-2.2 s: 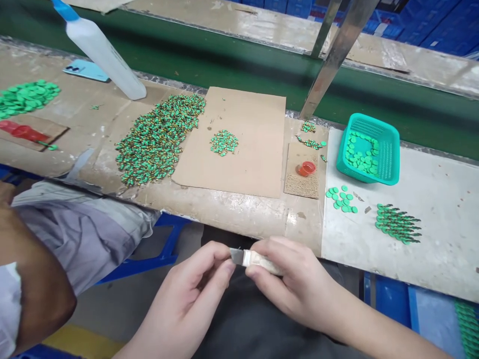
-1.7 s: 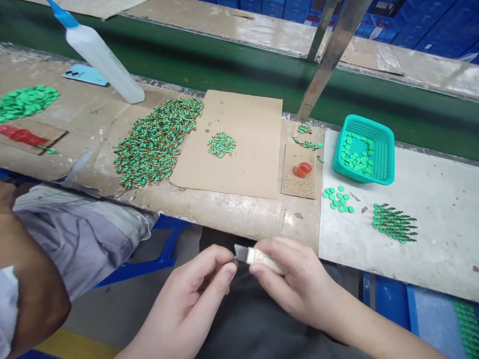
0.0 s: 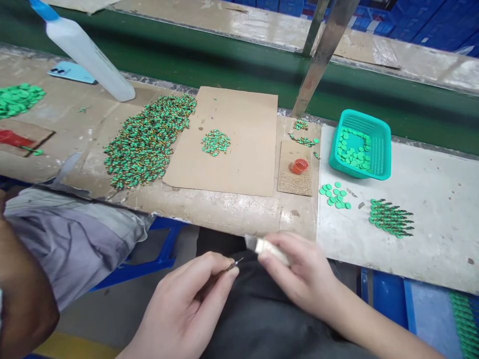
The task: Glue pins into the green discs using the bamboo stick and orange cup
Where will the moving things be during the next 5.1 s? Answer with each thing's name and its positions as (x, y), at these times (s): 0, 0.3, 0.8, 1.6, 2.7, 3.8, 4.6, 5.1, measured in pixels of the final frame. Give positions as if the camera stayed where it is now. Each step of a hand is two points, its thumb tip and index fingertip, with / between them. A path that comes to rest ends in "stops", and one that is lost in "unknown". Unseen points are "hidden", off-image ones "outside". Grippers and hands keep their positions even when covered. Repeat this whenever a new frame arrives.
white-handled knife: (266, 249) (257, 268) (258, 267) (262, 269) (262, 265) (261, 271) (269, 251) (263, 271)
bamboo stick: (219, 276) (216, 276) (216, 278) hidden hidden hidden (240, 269) (238, 270)
left hand: (232, 268)/(232, 281) (230, 267)/(232, 284) (234, 268)/(230, 289) (235, 267)/(235, 286) (234, 268)/(232, 295) (236, 269)/(225, 309) (238, 266)/(239, 292) (237, 272)/(230, 307)
right hand: (257, 260)/(257, 263) (249, 278)/(252, 282) (249, 277)/(252, 281) (253, 278)/(254, 277) (256, 267)/(258, 270) (253, 278)/(255, 284) (260, 259)/(260, 264) (255, 274)/(258, 276)

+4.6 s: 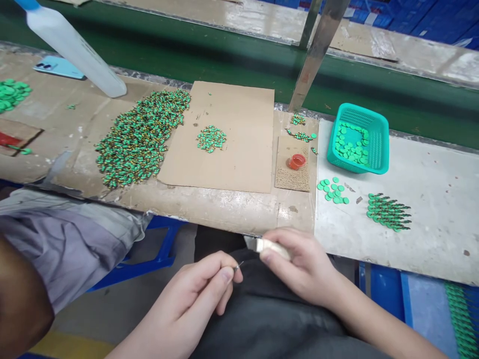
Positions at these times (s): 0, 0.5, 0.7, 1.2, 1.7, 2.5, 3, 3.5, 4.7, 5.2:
white-handled knife: (266, 247) (260, 268) (266, 266) (268, 255) (259, 266) (260, 269) (262, 263) (265, 270) (228, 269) (227, 202)
bamboo stick: (237, 266) (235, 267) (234, 268) (238, 267) hidden hidden (216, 259) (224, 260) (185, 279) (151, 269)
left hand: (234, 263)/(236, 289) (233, 269)/(228, 303) (229, 267)/(232, 295) (231, 266)/(234, 292) (236, 269)/(230, 292) (239, 269)/(232, 284) (248, 263)/(242, 257) (261, 264)/(243, 270) (218, 279)/(212, 279) (181, 255)/(184, 262)
right hand: (257, 255)/(258, 261) (252, 270)/(255, 273) (257, 269)/(258, 273) (257, 263)/(258, 267) (254, 269)/(255, 272) (251, 277)/(254, 281) (255, 270)/(257, 272) (258, 273)/(263, 285) (235, 264)/(218, 249) (225, 209)/(217, 200)

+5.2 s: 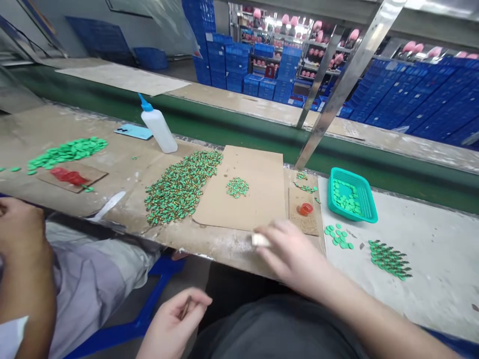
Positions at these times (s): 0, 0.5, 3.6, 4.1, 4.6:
white-handled knife: (261, 240) (257, 167) (253, 164) stops
bamboo stick: (185, 309) hidden (353, 257) (332, 272) (385, 250)
green disc: hidden hidden (338, 236) (312, 250) (307, 245)
right hand: (259, 246)/(252, 238) (244, 163)/(248, 157) (339, 239)/(332, 236) (313, 248)/(309, 249) (348, 232)/(338, 230)

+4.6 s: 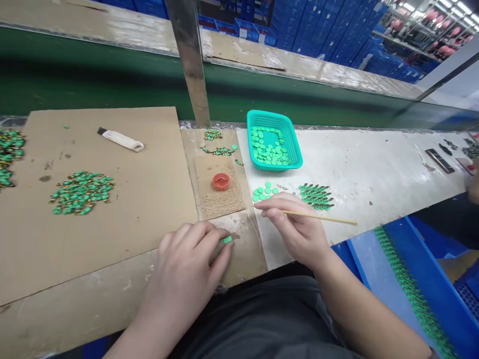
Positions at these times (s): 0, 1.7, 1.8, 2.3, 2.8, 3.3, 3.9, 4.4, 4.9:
bamboo stick: (305, 215) (251, 154) (261, 164) (271, 231) (270, 226) (270, 226) (242, 155) (245, 154) (264, 219)
right hand: (265, 208)/(253, 210) (213, 169)/(225, 186) (218, 179)/(229, 194) (224, 229)/(234, 244) (221, 231)/(230, 244) (220, 231)/(231, 243) (211, 166)/(222, 182) (212, 167)/(223, 183) (224, 227)/(232, 240)

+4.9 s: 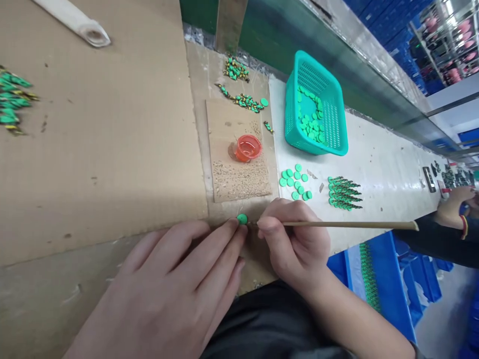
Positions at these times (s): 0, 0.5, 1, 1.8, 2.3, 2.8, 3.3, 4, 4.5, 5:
bamboo stick: (333, 224) (329, 222) (343, 229) (308, 108) (382, 166) (321, 217) (361, 219) (315, 104) (314, 106) (329, 213)
left hand: (228, 275)/(242, 248) (227, 276)/(242, 247) (227, 275)/(241, 246) (231, 266)/(246, 242) (232, 270)/(242, 245) (225, 274)/(242, 244) (225, 274)/(243, 244) (231, 268)/(244, 247) (234, 269)/(252, 238) (228, 274)/(241, 249)
right hand: (258, 222)/(264, 241) (249, 220)/(260, 241) (257, 225)/(264, 241) (246, 113)/(256, 149) (274, 168)/(281, 195) (242, 219)/(261, 240) (260, 213)/(269, 234) (253, 115)/(267, 150) (253, 114)/(268, 147) (253, 214)/(267, 235)

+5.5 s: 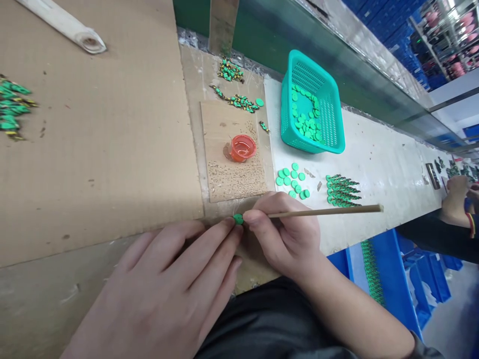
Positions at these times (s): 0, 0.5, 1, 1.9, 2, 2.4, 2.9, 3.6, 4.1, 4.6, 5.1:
bamboo stick: (313, 212) (325, 215) (317, 221) (317, 218) (315, 219) (316, 216) (344, 224) (327, 284) (330, 293) (360, 321) (368, 280)
green disc: (238, 218) (238, 218) (238, 218) (239, 218) (239, 218) (239, 218) (239, 218) (245, 231) stops
left hand: (223, 275)/(239, 247) (224, 277)/(240, 246) (223, 273)/(236, 248) (217, 276)/(240, 247) (216, 274)/(238, 246) (217, 272)/(237, 251) (221, 271)/(244, 243) (96, 180)/(92, 165) outside unknown
right hand: (241, 214)/(254, 235) (245, 216)/(259, 236) (241, 221)/(257, 241) (241, 217)/(255, 239) (240, 218)/(255, 240) (243, 217)/(255, 238) (256, 217)/(259, 230) (290, 254)/(278, 253) (296, 264)/(284, 269) (318, 277)/(303, 292) outside/(305, 288)

